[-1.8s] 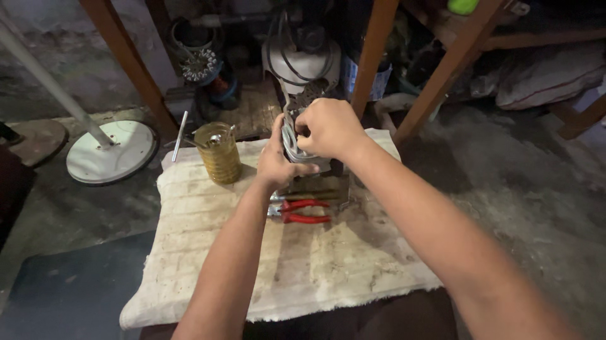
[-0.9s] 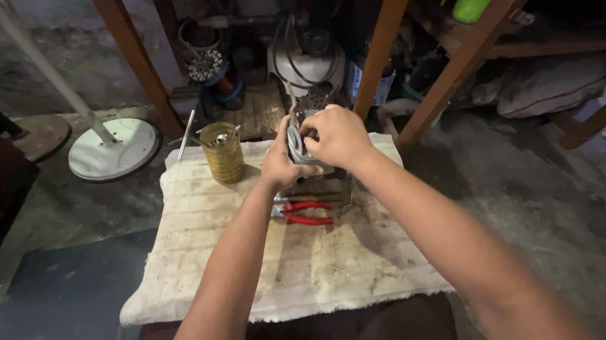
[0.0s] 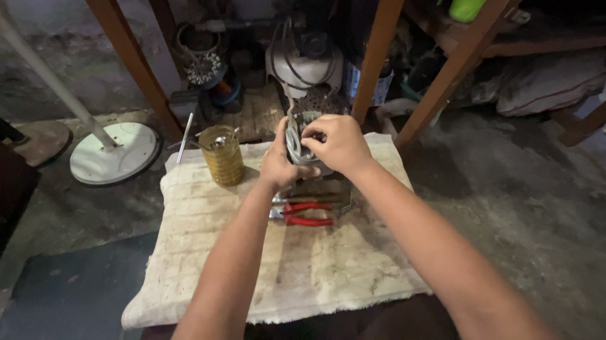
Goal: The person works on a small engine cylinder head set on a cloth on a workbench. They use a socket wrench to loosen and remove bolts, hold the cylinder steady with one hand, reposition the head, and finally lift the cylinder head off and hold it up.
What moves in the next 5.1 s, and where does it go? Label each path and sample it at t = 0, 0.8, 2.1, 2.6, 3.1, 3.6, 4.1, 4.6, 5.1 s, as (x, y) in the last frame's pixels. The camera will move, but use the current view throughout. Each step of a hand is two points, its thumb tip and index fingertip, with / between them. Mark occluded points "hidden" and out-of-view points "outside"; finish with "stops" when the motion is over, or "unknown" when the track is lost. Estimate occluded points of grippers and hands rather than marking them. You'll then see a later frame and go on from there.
silver offset ring wrench: (347, 191) (347, 191) (347, 191) (347, 191) (347, 191) (347, 191) (347, 191) (357, 182) (378, 153)
small dark metal nut: hidden hidden hidden hidden (348, 115) (398, 180) (398, 184) (398, 188) (398, 192)
left hand: (316, 174)/(286, 116) (302, 138)/(302, 128) (306, 138)/(307, 131) (298, 137)/(298, 128) (349, 104)/(341, 117) (299, 117)/(282, 103) (323, 167)/(289, 111) stops
right hand: (304, 142)/(305, 131) (313, 137)/(314, 122) (327, 140)/(326, 130) (329, 136)/(325, 124) (351, 117)/(348, 106) (395, 187)/(394, 178) (388, 176)/(385, 168) (353, 184)/(352, 177) (378, 167)/(376, 158)

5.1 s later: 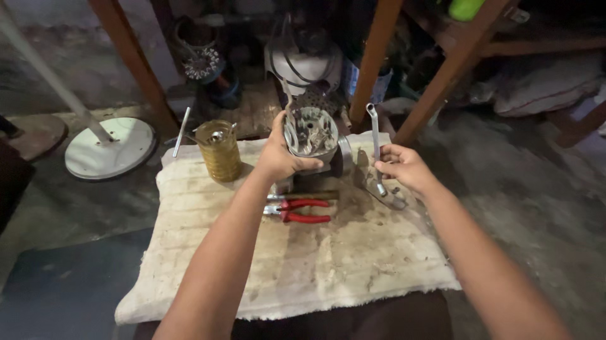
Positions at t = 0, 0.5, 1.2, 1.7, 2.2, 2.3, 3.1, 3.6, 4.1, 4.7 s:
silver offset ring wrench: (376, 149) (367, 135) (336, 121) (336, 133) (343, 125) (346, 125) (293, 79) (305, 78) (324, 80) (327, 82)
left hand: (321, 165)/(288, 108) (322, 165)/(291, 109) (321, 167)/(289, 111) (319, 167)/(284, 113) (321, 169)/(289, 111) (322, 170)/(291, 112) (321, 174)/(288, 116) (319, 173)/(285, 116) (290, 117)/(290, 96) (290, 120)/(291, 103)
right hand: (376, 165)/(374, 157) (377, 137)/(366, 131) (327, 114)/(330, 130) (314, 115)/(317, 135) (331, 127)/(338, 134) (348, 129)/(352, 134) (293, 85)/(285, 95) (299, 81)/(295, 89) (317, 79)/(311, 83) (322, 80)/(316, 89)

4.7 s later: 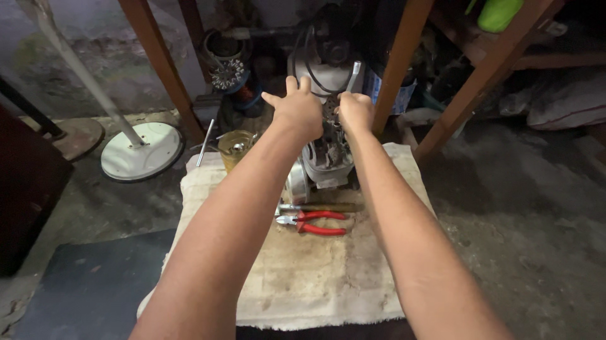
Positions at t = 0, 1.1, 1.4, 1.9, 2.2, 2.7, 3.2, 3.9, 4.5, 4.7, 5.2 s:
silver offset ring wrench: (347, 94) (333, 101) (341, 96) (341, 97) (342, 98) (343, 96) (350, 100) (368, 117) (334, 93) (310, 92) (319, 87)
left hand: (310, 130)/(311, 113) (318, 136)/(321, 126) (315, 134)/(313, 119) (313, 135)/(314, 118) (310, 129)/(313, 114) (313, 124)/(314, 115) (341, 180)/(314, 119) (337, 179)/(309, 124) (340, 181)/(307, 129) stops
right hand: (343, 90)/(337, 100) (327, 96)/(320, 100) (335, 102)/(335, 106) (335, 100)/(338, 103) (336, 102)/(338, 107) (338, 101)/(341, 105) (344, 104)/(339, 109) (339, 116)/(354, 115) (320, 105)/(322, 110) (309, 100)/(302, 103) (315, 95)/(316, 100)

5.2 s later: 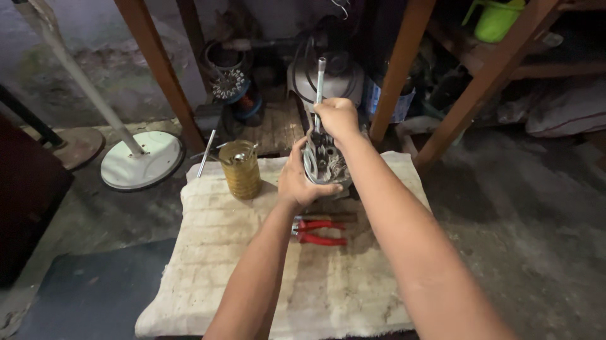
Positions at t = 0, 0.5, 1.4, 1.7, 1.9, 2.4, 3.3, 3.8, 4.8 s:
silver offset ring wrench: (319, 96) (318, 101) (320, 98) (321, 93) (320, 100) (348, 99) (369, 140) (357, 116) (341, 102)
right hand: (316, 104)/(316, 108) (316, 107)/(318, 111) (314, 101)/(312, 107) (314, 97)/(311, 100) (310, 98)/(309, 106) (338, 95)/(342, 100) (351, 127)/(367, 135) (342, 112)/(349, 114) (335, 93)/(329, 98)

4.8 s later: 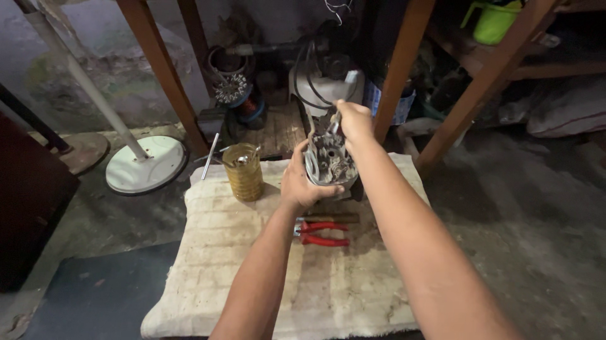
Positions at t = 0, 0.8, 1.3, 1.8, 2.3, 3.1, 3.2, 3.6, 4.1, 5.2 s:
silver offset ring wrench: (342, 105) (369, 142) (344, 105) (332, 102) (380, 110) (382, 107) (383, 107) (384, 106) (384, 107) (374, 110)
left hand: (341, 191)/(309, 140) (340, 187)/(311, 138) (342, 192)/(311, 141) (342, 191)/(311, 140) (339, 191)/(309, 138) (320, 140)/(317, 115) (317, 142)/(319, 124) (319, 140)/(317, 124) (318, 138)/(318, 122) (333, 175)/(310, 133)
right hand: (336, 96)/(331, 101) (345, 132)/(358, 136) (329, 110)/(333, 114) (322, 101)/(321, 111) (366, 104)/(370, 106) (365, 107)/(374, 107) (365, 107)/(374, 107) (365, 106)/(373, 107) (365, 107)/(373, 108) (357, 108)/(370, 106)

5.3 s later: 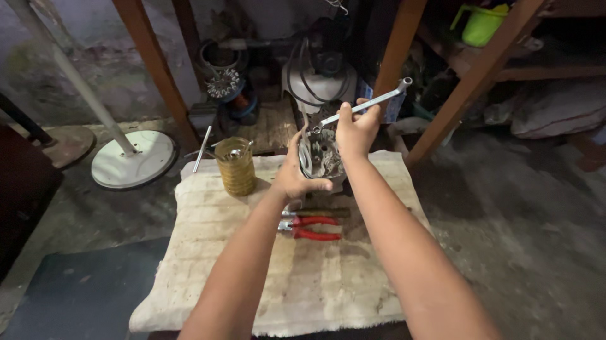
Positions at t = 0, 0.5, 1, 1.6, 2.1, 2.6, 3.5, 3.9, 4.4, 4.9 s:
silver offset ring wrench: (362, 106) (363, 130) (363, 139) (312, 99) (308, 100) (365, 117) (357, 147) (360, 143) (303, 100) (332, 87)
right hand: (345, 105)/(360, 102) (342, 124)/(357, 125) (344, 129)/(361, 135) (310, 107)/(310, 114) (303, 103)/(301, 113) (340, 112)/(352, 113) (336, 132)/(350, 142) (340, 131)/(354, 137) (302, 105)/(296, 111) (324, 89)/(320, 95)

